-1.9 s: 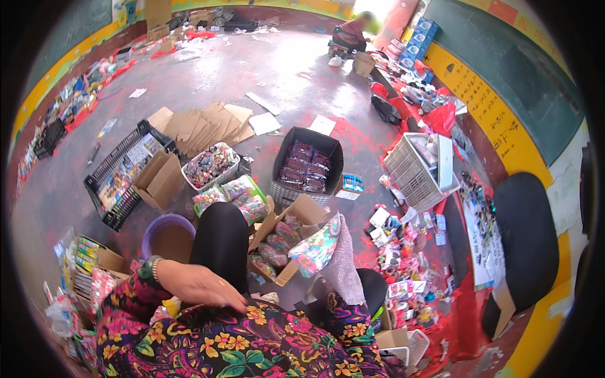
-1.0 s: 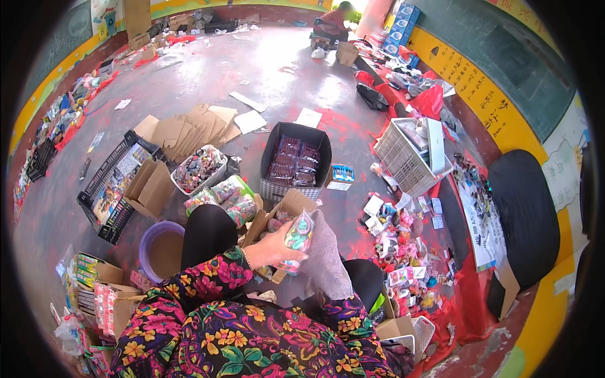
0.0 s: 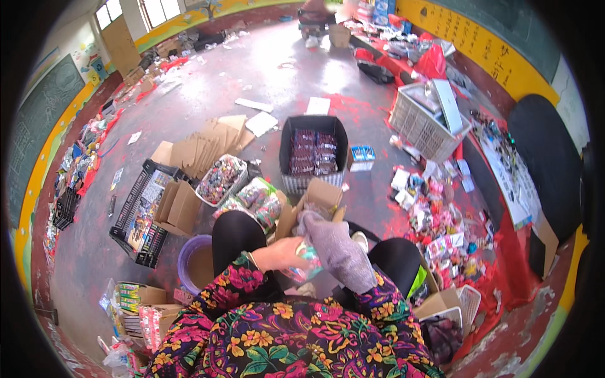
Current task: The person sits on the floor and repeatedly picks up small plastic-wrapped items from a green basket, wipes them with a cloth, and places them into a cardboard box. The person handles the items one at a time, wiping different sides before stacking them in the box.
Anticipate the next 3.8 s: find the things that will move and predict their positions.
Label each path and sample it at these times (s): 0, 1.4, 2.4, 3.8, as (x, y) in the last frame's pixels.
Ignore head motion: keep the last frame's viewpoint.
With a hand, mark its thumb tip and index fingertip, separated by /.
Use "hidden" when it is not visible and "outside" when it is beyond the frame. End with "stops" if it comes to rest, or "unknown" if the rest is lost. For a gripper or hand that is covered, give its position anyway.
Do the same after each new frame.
mauve cleaning cloth: (336, 248) (358, 230) (358, 232) (332, 234)
clear bag of colorful hair ties: (304, 260) (307, 212) (307, 210) (252, 195)
left hand: (314, 265)/(313, 251) (300, 216)/(307, 202) (305, 214)/(307, 200) (255, 200)/(252, 191)
right hand: (315, 233)/(317, 228) (336, 224)/(344, 203) (337, 209)/(350, 192) (319, 246)/(324, 219)

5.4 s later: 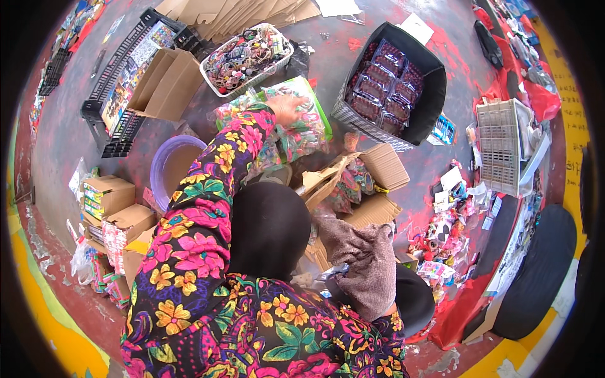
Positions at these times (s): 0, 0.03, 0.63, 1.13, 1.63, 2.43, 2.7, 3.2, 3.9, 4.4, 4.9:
mauve cleaning cloth: (364, 263) (364, 262) (364, 263) (365, 266) (366, 264) (363, 263) (364, 264) (363, 262) (368, 273) (440, 298) (449, 283)
left hand: (297, 113)/(304, 98) (300, 107)/(304, 94) (291, 101)/(291, 95) (284, 100)/(286, 91) (300, 119)/(301, 107) (307, 111)/(300, 96) (317, 152)/(329, 135) (319, 141)/(324, 119) (283, 155)/(290, 133) (348, 109)/(337, 99) (321, 214)/(330, 206)
right hand: (388, 229)/(359, 233) (389, 229)/(360, 232) (388, 230)/(360, 233) (386, 234)/(361, 237) (385, 231)/(360, 235) (381, 232)/(356, 234) (382, 231)/(356, 233) (381, 232)/(357, 235) (394, 241)/(367, 241) (434, 271)/(460, 269) (442, 269)/(464, 262)

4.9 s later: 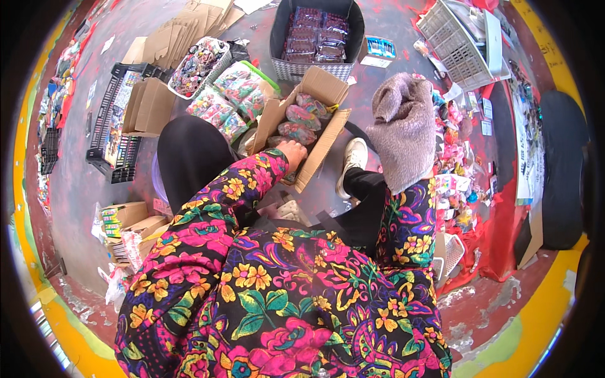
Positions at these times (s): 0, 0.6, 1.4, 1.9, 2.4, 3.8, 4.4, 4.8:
mauve cleaning cloth: (404, 130) (397, 126) (407, 117) (356, 128) (369, 124) (378, 123) (381, 119) (377, 123)
clear bag of colorful hair ties: (282, 142) (298, 133) (309, 104) (310, 138) (322, 120) (333, 126) (334, 103) (336, 119)
left hand: (294, 161)/(302, 153) (297, 153)/(299, 147) (305, 80)/(324, 81) (330, 136)/(342, 95) (341, 144)/(341, 89) (337, 124)/(348, 106) (322, 104)/(334, 88) (331, 105)/(342, 99)
right hand: (382, 118)/(397, 94) (377, 102)/(383, 91) (390, 87)/(397, 72) (337, 98)/(331, 85) (338, 111)/(347, 83) (353, 106)/(355, 84) (361, 88)/(365, 72) (376, 85)/(361, 79)

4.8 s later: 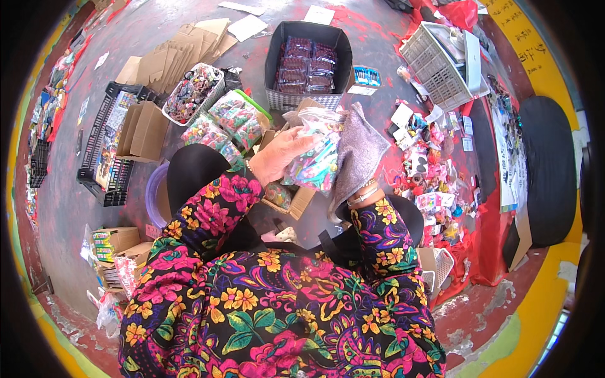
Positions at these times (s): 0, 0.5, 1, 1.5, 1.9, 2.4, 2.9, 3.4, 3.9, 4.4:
mauve cleaning cloth: (357, 153) (332, 152) (335, 158) (321, 137) (338, 127) (322, 115) (342, 136) (313, 136) (335, 146) (328, 153)
clear bag of colorful hair ties: (315, 149) (303, 138) (296, 120) (304, 119) (282, 126) (294, 136) (306, 146) (298, 169) (298, 161) (288, 158)
left hand: (314, 138)/(325, 132) (308, 124)/(314, 114) (286, 104)/(295, 97) (296, 114)/(298, 108) (269, 103)/(280, 102) (295, 122)/(300, 108) (301, 129)/(312, 119) (309, 144)/(317, 135) (297, 143)/(307, 135) (294, 139)/(306, 133)
right hand: (355, 116)/(342, 111) (322, 125)/(322, 114) (317, 123)/(308, 116) (321, 126)/(327, 125) (373, 114)/(354, 107) (300, 138)/(314, 115) (369, 108)/(335, 104) (315, 130)/(311, 123) (342, 113)/(332, 122) (328, 137)/(318, 131)

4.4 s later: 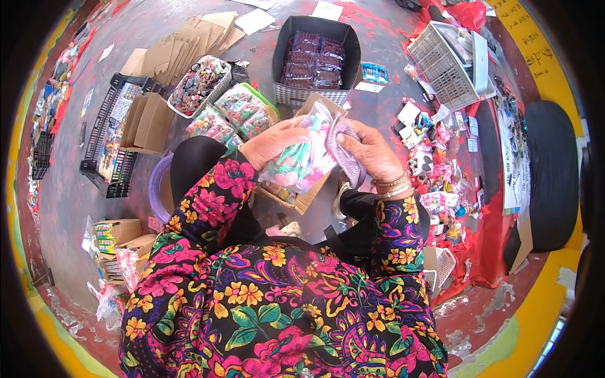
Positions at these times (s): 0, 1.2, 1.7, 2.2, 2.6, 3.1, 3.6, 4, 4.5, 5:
mauve cleaning cloth: (344, 149) (374, 121) (324, 107) (303, 146) (328, 108) (345, 120) (300, 134) (358, 116) (333, 98) (358, 128)
clear bag of colorful hair ties: (302, 153) (292, 111) (291, 115) (281, 101) (294, 92) (262, 102) (276, 124) (291, 117) (291, 119) (212, 81)
left hand: (310, 133)/(321, 128) (290, 105)/(300, 98) (296, 105)/(302, 97) (270, 89)/(285, 87) (281, 88)/(301, 86) (254, 87)/(270, 78) (296, 109)/(316, 114) (282, 99)/(299, 93) (298, 108)/(313, 101) (214, 59)/(232, 52)
right hand: (344, 132)/(334, 127) (414, 113)/(383, 100) (313, 125)/(318, 106) (331, 115)/(308, 105) (318, 121)/(321, 108) (382, 108)/(356, 97) (296, 144)/(306, 120) (403, 107)/(376, 92) (325, 108)/(327, 96) (392, 108)/(375, 102)

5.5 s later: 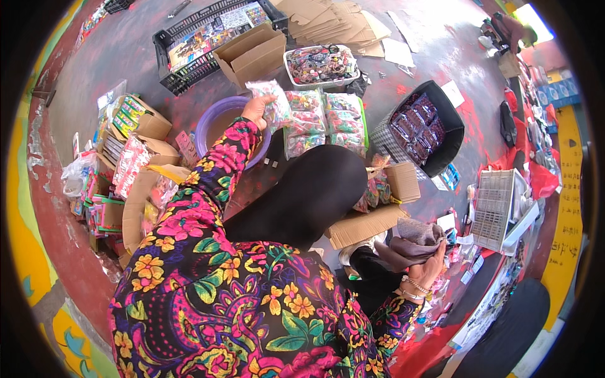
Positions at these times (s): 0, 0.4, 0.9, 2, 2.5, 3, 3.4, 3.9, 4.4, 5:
mauve cleaning cloth: (412, 242) (407, 246) (402, 242) (415, 237) (441, 243) (461, 256) (437, 243) (412, 248) (439, 264) (424, 257)
clear bag of colorful hair ties: (271, 104) (288, 109) (303, 107) (318, 108) stops
left hand: (277, 95)/(278, 93) (289, 106)/(290, 105) (310, 116)/(283, 98) (317, 123)/(305, 103) (304, 117)/(301, 108) (414, 241)/(425, 236) (424, 244)/(433, 242) (402, 307)/(415, 302) (381, 178)/(379, 176) (322, 209)/(325, 206)
right hand: (445, 241)/(436, 229) (440, 241)/(431, 230) (434, 235)/(425, 225) (450, 262)/(447, 237) (461, 277)/(471, 253) (466, 288)/(466, 250) (449, 250)/(456, 231) (412, 233)/(416, 223) (444, 242)/(447, 233) (414, 259)/(418, 252)

